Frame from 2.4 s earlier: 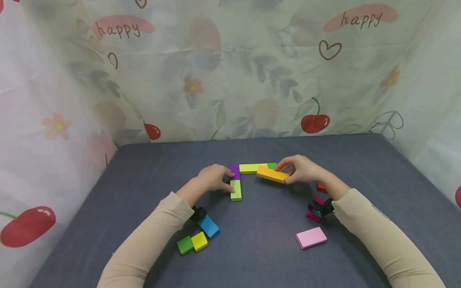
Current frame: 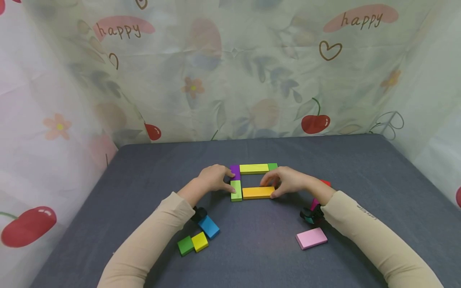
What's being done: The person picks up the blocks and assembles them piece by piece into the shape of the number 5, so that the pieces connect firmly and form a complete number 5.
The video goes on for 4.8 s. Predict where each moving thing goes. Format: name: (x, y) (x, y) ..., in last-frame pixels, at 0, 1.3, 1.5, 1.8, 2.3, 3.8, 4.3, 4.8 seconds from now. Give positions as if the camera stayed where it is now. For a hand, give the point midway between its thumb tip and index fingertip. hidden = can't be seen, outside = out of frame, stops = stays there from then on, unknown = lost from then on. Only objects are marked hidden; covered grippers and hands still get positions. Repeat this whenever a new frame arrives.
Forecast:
right hand: (265, 189) (268, 191) (268, 191) (268, 191) (270, 188) (317, 182) stops

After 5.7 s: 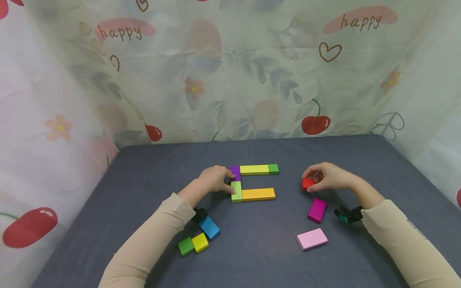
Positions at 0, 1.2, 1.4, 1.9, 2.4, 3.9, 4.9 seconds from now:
small red block: (308, 185) (288, 191) (286, 192) (282, 193) stops
right hand: (303, 184) (283, 191) (281, 191) (278, 192) (277, 192) (269, 192) (269, 190)

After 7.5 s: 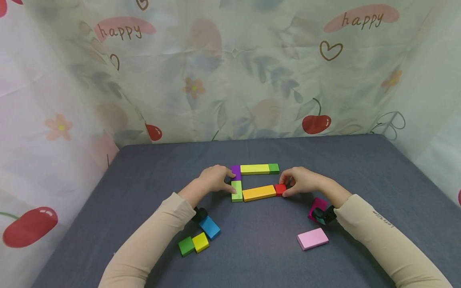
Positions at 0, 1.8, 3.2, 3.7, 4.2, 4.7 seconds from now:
magenta block: (317, 207) (317, 210) (290, 208) (282, 209) stops
right hand: (281, 189) (315, 205) (288, 204) (281, 205) stops

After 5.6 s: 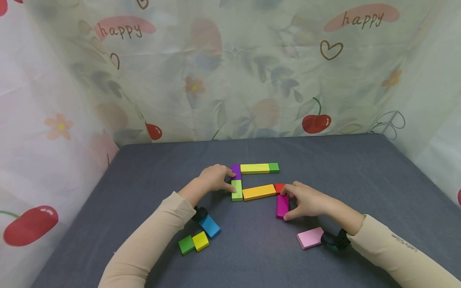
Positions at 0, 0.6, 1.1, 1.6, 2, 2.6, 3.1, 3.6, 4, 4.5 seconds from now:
right hand: (280, 205) (282, 204) (280, 205) (280, 204) (280, 204) (287, 200) (299, 216) (305, 230) (307, 235) (304, 234)

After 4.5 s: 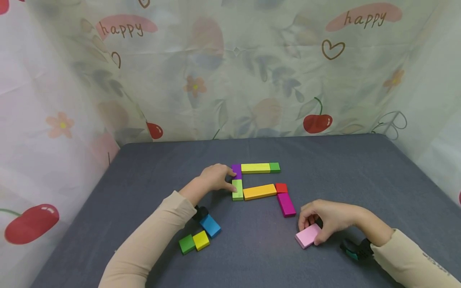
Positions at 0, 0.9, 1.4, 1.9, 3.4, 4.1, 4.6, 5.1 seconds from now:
light pink block: (309, 235) (292, 231) (288, 231) stops
right hand: (305, 234) (289, 229) (283, 231) (284, 226) (287, 220) (287, 221) (287, 221) (285, 212)

